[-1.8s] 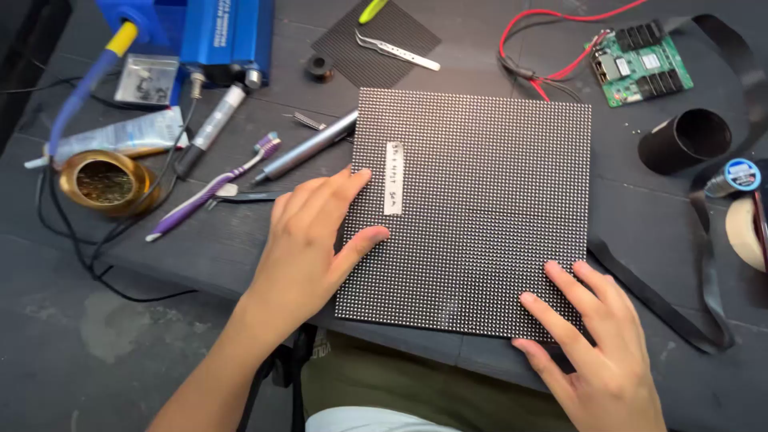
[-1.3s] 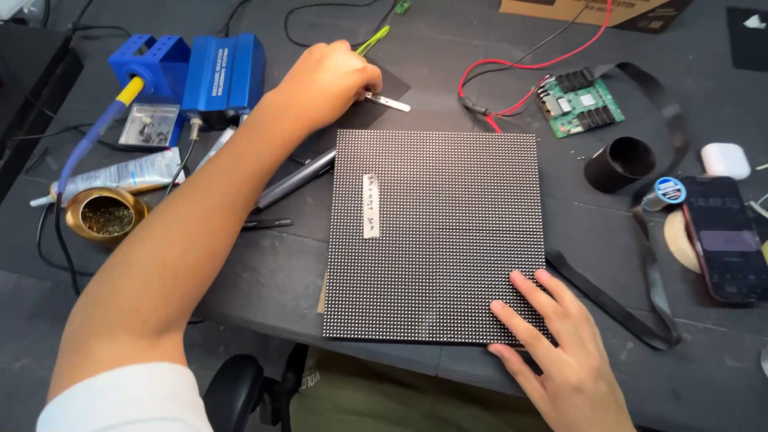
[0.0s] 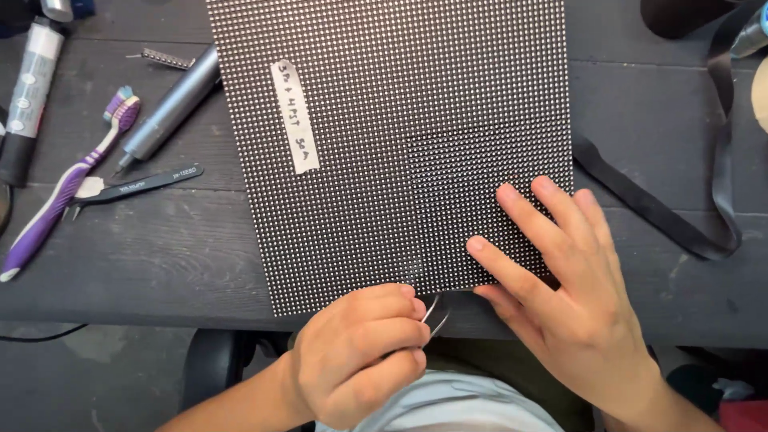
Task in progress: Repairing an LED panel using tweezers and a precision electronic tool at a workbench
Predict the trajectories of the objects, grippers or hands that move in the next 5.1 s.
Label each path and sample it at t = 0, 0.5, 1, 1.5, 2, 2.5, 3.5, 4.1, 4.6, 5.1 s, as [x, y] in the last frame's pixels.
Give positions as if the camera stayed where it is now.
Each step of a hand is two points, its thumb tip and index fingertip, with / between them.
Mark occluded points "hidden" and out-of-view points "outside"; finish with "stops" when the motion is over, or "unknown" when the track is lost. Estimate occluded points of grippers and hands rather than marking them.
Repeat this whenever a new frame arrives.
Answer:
silver curved tweezers: [426, 326] [439, 313] stops
left hand: [412, 360]/[420, 354] [439, 340]/[426, 344] stops

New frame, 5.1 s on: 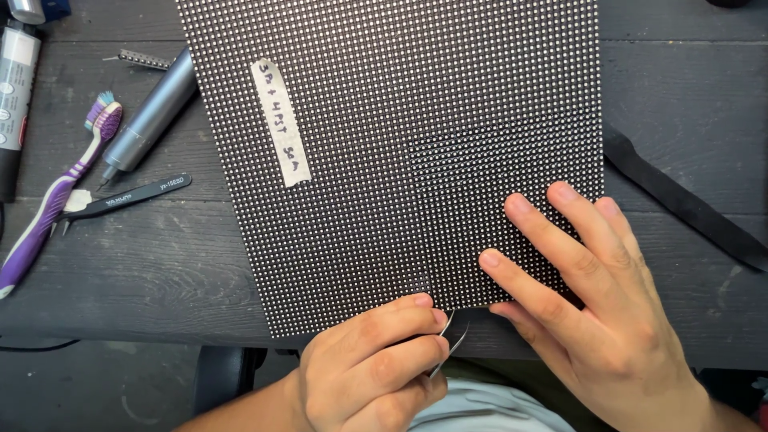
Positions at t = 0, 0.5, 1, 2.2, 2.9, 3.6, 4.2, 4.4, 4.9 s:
silver curved tweezers: [443, 346] [442, 346] [443, 346] [500, 390] [456, 356] [461, 349] stops
left hand: [449, 372]/[429, 377] [446, 376]/[431, 377] [448, 376]/[434, 377] [487, 415]/[489, 389] [465, 382]/[437, 388] [471, 373]/[439, 382] stops
right hand: [501, 307]/[491, 258] [502, 307]/[491, 258] [502, 305]/[493, 258] [530, 362]/[499, 350] [515, 320]/[540, 293] [521, 301]/[534, 274] stops

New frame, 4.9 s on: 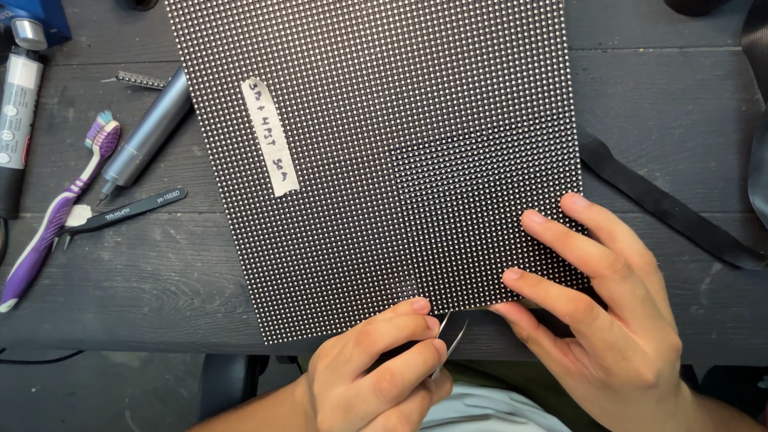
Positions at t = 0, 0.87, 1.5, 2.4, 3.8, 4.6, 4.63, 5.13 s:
square LED panel with tape label: [388, 149] [392, 144] [391, 143] [391, 143] [391, 140] [495, 66] [481, 8] hidden
silver curved tweezers: [443, 350] [440, 379] [481, 410] [92, 282] hidden [135, 301] stops
left hand: [452, 374]/[422, 383] [443, 396]/[437, 381] [482, 429]/[470, 399] [120, 329]/[70, 275] [171, 215]/[196, 162] unknown
right hand: [501, 302]/[512, 275] [499, 307]/[529, 277] [495, 422]/[487, 377] outside/[608, 407] outside/[680, 204] unknown

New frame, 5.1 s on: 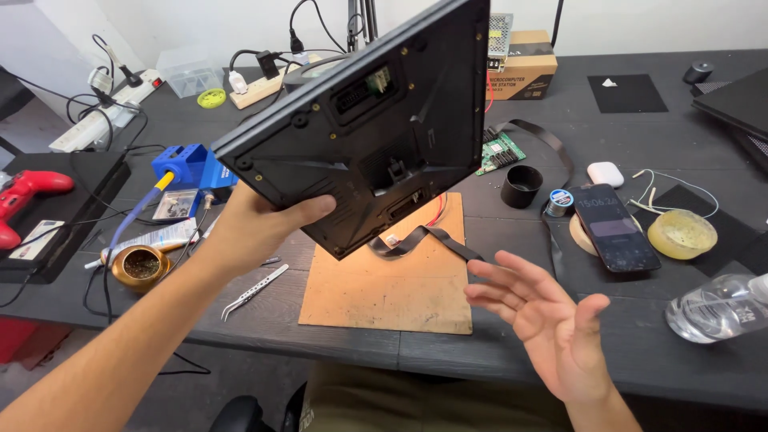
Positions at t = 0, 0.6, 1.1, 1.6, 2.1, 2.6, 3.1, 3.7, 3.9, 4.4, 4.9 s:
square LED panel with tape label: [372, 132] [449, 285] [461, 295] [373, 141] [380, 127] [400, 137] [394, 141] [405, 151] [408, 152] [426, 155] [421, 149]
red and black power cable: [439, 211] [439, 211] [439, 211] [439, 211] [423, 175] [426, 185] [443, 168] [445, 170] [447, 169] [398, 150] [392, 141]
left hand: [329, 202]/[328, 170] [378, 325]/[409, 297] [383, 315]/[404, 303] [354, 227]/[341, 198] [356, 189]/[350, 185] [359, 201]/[342, 222] [367, 200]/[346, 223] [362, 215]/[357, 224] [365, 212]/[360, 221] [373, 210]/[371, 200] [363, 213]/[357, 213]
right hand: [605, 301]/[495, 257] [545, 356]/[468, 296] [514, 336]/[484, 297] [432, 324]/[418, 300] [409, 228]/[411, 226] [392, 246]/[398, 239] [408, 207]/[412, 200] [409, 197]/[416, 200] [408, 196]/[418, 200] [407, 200]/[419, 206] [404, 197]/[417, 200]

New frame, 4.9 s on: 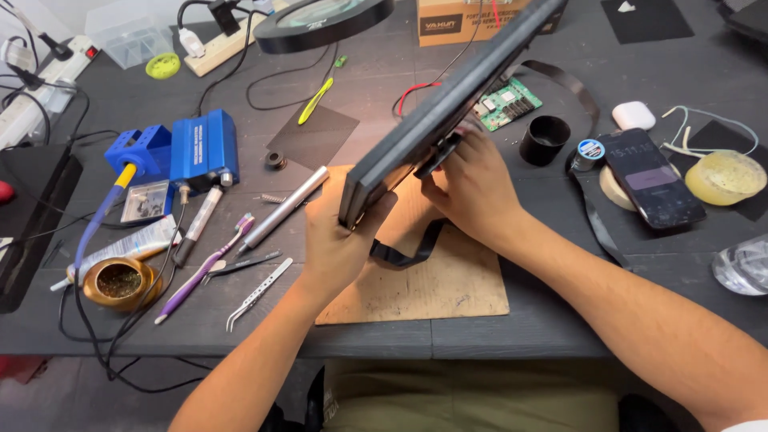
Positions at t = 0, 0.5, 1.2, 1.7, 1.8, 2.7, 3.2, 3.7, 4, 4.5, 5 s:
square LED panel with tape label: [438, 108] [413, 110] [422, 114] [424, 115] [421, 114] [474, 122] [449, 203] [436, 222] [428, 219] [420, 213] [417, 225]
red and black power cable: [403, 102] [418, 95] stops
black flat ribbon cable: [606, 244] [585, 270] [607, 260] [609, 261] [607, 261] [614, 267] [561, 260] stops
left hand: [384, 197]/[378, 199] [373, 197]/[372, 190] [382, 192]/[379, 192] [380, 199]/[378, 193] [379, 200]/[377, 195] [397, 211]/[402, 168] [365, 261]/[424, 230] [398, 264]/[427, 248] [395, 265]/[424, 247] [390, 261]/[419, 241] [385, 264]/[419, 248]
right hand: [423, 170]/[441, 172] [376, 262]/[391, 239] [417, 196]/[421, 181] [415, 193]/[423, 181] [414, 192]/[422, 180] [426, 220]/[443, 198] [535, 259]/[540, 245] [557, 234]/[558, 223] [541, 189]/[539, 176] [528, 151]/[520, 138] [521, 157]/[501, 172]

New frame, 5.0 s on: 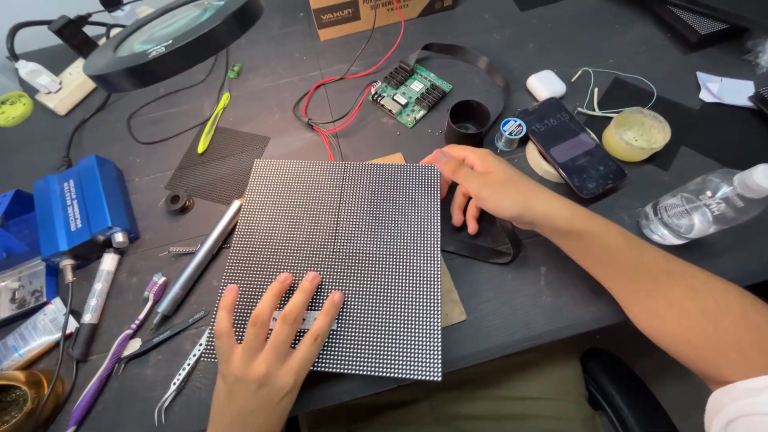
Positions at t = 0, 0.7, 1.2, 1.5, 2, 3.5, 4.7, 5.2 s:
square LED panel with tape label: [336, 258] [326, 260] [325, 261] [322, 259] [323, 268] [290, 285] stops
black square mesh sheet: [217, 166] [217, 166] [217, 166] [217, 166] [217, 166] [227, 159] [367, 230] [362, 246]
left hand: [304, 319]/[339, 290] [289, 312]/[313, 280] [227, 333]/[230, 267] [235, 337]/[236, 279] [249, 314]/[257, 280] [181, 341]/[183, 341] [249, 363]/[198, 313] [275, 310]/[271, 322]
right hand: [434, 157]/[420, 173] [425, 178]/[431, 191] [430, 181]/[441, 206] [428, 185]/[441, 207] [440, 185]/[445, 194] [192, 183]/[244, 134] [386, 252]/[396, 224] [404, 266]/[401, 273]

